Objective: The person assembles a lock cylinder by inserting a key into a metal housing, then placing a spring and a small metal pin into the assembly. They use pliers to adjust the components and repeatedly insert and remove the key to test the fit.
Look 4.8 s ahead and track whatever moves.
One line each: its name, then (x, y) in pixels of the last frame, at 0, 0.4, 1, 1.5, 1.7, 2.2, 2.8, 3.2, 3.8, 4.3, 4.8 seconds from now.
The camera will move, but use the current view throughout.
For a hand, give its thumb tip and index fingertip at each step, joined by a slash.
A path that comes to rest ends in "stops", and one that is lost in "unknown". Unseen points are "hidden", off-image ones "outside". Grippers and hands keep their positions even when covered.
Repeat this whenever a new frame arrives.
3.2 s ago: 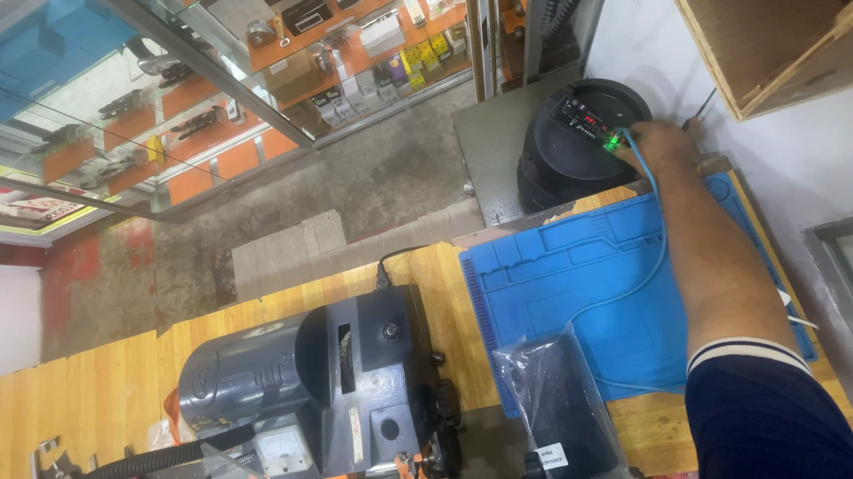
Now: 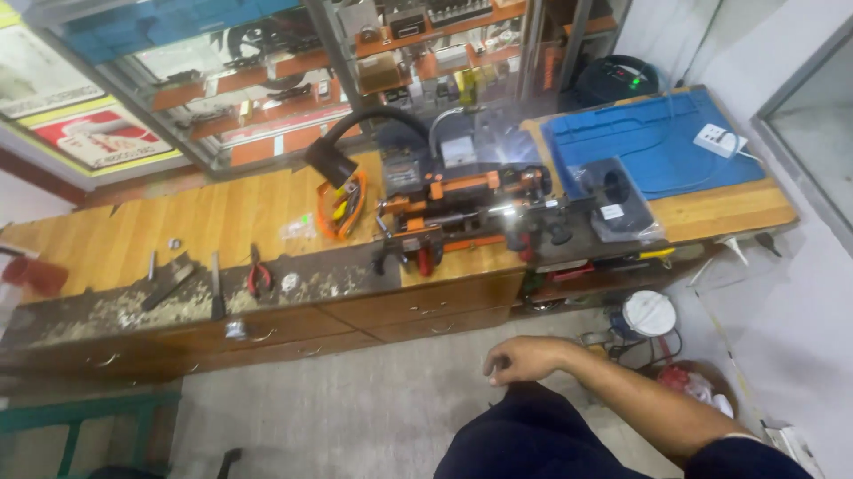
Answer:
small brass lock cylinder plug: hidden hidden (296, 456) (219, 431) (171, 431) (138, 441) (100, 415) (62, 356) (93, 296) (98, 289) (50, 301)
right hand: (489, 380)/(487, 375) (488, 388)/(504, 391) (431, 359)/(431, 363) (459, 406)/(472, 418) (398, 462)/(402, 466) (339, 455)/(349, 464) (340, 412)/(348, 409) (314, 393)/(320, 392) outside (231, 478)/(250, 475) (96, 332)/(119, 339)

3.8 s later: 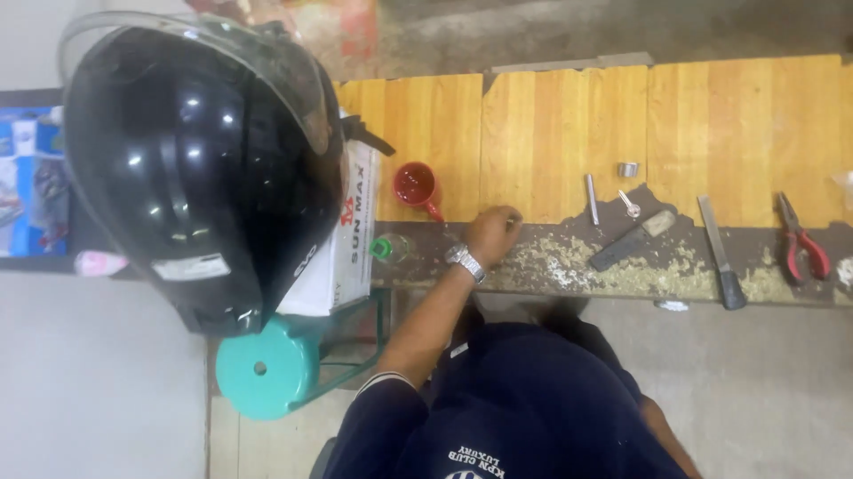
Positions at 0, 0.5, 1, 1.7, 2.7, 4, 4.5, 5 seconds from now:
small brass lock cylinder plug: (510, 221) (516, 212) (502, 235) (520, 268) (493, 268) (540, 267) (543, 274) (549, 274)
silver key: (629, 205) (629, 205) (629, 205) (629, 205) (633, 200) (574, 277) (573, 284) (570, 274)
left hand: (520, 225)/(521, 220) (521, 219)/(524, 209) (513, 243)/(521, 224) (516, 236)/(511, 223) (499, 271)/(497, 249) (545, 269)/(538, 234) (558, 284)/(547, 243) (557, 285)/(556, 263)
right hand: (634, 460)/(638, 441) (649, 440)/(649, 431) (634, 309)/(631, 311) (518, 276)/(527, 261) (635, 212)/(647, 206) (585, 289)/(587, 282) (581, 294)/(587, 288) (576, 279)/(572, 274)

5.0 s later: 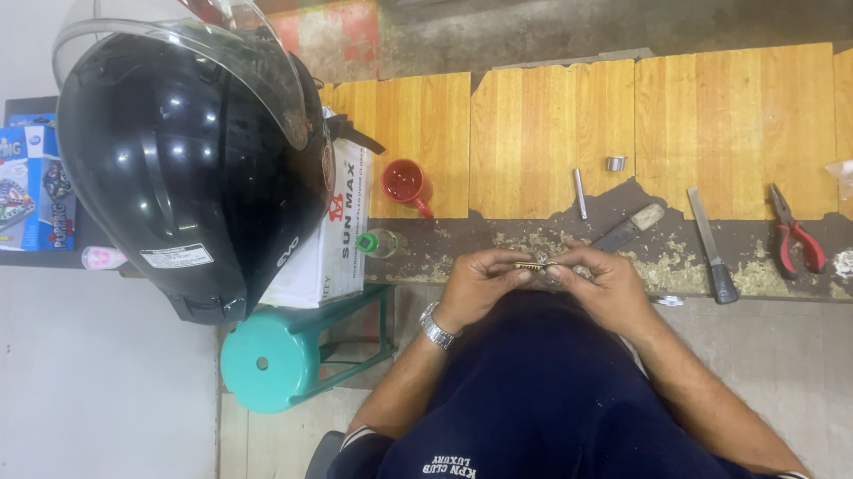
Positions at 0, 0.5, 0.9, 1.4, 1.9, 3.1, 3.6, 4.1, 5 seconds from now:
small brass lock cylinder plug: (526, 265) (523, 267) (522, 269) (522, 273) (537, 279) (545, 269) (544, 260) (541, 260) (534, 269)
left hand: (533, 275)/(533, 254) (529, 273)/(529, 255) (527, 278)/(528, 262) (525, 284)/(527, 264) (538, 289)/(539, 269) (543, 289)/(538, 265) (546, 278)/(537, 246) (539, 272)/(541, 243) (533, 279)/(539, 258)
right hand: (552, 270)/(549, 265) (540, 273)/(536, 268) (537, 275)/(534, 273) (547, 269)/(539, 274) (552, 268)/(542, 271) (554, 275)/(538, 287) (557, 270)/(552, 288) (559, 267)/(555, 283) (553, 278)/(552, 268)

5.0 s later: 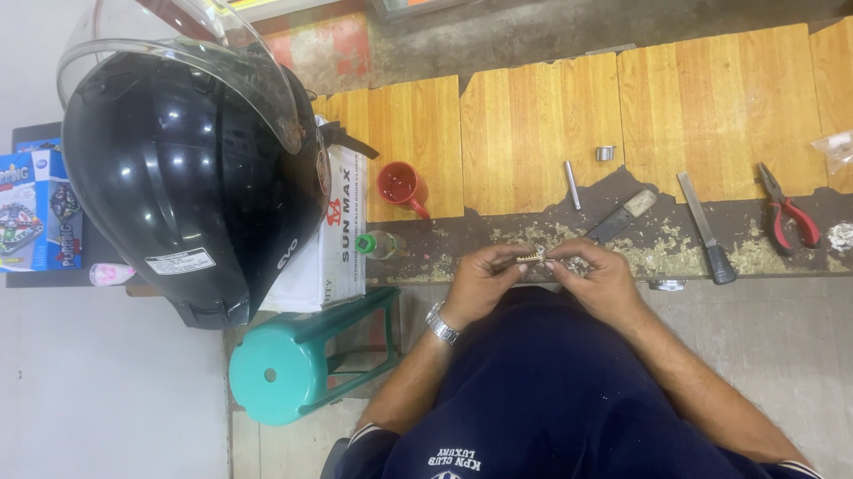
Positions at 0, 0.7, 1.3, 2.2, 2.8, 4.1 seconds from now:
small brass lock cylinder plug: (529, 257) (518, 257) (531, 259) (534, 253) (532, 250) (550, 254)
left hand: (529, 267)/(533, 246) (513, 254)/(519, 249) (532, 255)/(534, 254) (531, 261)/(536, 239) (531, 256)/(535, 237) (549, 263)/(552, 246)
right hand: (548, 264)/(547, 255) (560, 261)/(561, 258) (552, 265)/(552, 257) (554, 251)/(547, 262) (557, 246)/(560, 265) (549, 254)/(533, 275)

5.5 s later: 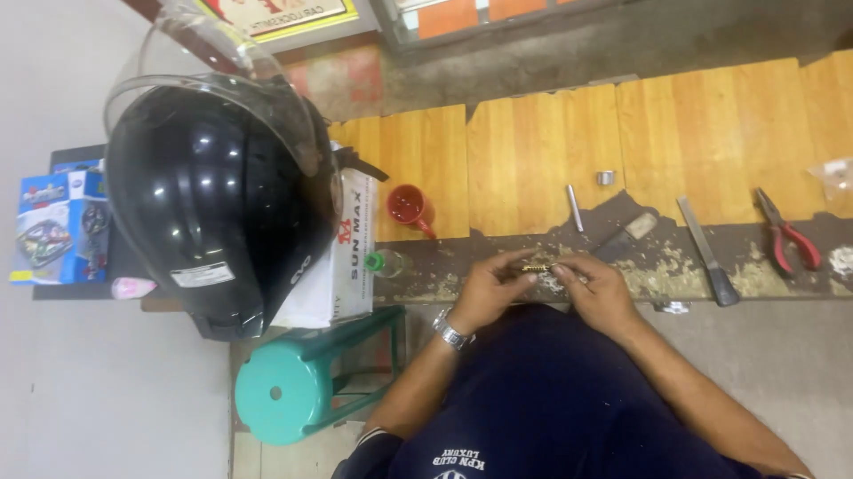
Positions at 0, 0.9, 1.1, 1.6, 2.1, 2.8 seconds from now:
small brass lock cylinder plug: (534, 267) (483, 265) (479, 260) (460, 248) stops
silver key: (552, 267) (552, 249) (569, 209) (605, 201) (595, 205) (595, 205)
left hand: (543, 278)/(539, 248) (490, 276)/(491, 263) (481, 265)/(483, 254) (465, 253)/(467, 243) (456, 253)/(456, 243) (456, 253)/(456, 242)
right hand: (554, 264)/(547, 262) (563, 257)/(559, 249) (585, 213)/(589, 211) (616, 202)/(621, 204) (471, 284)/(469, 276) (470, 284)/(475, 278)

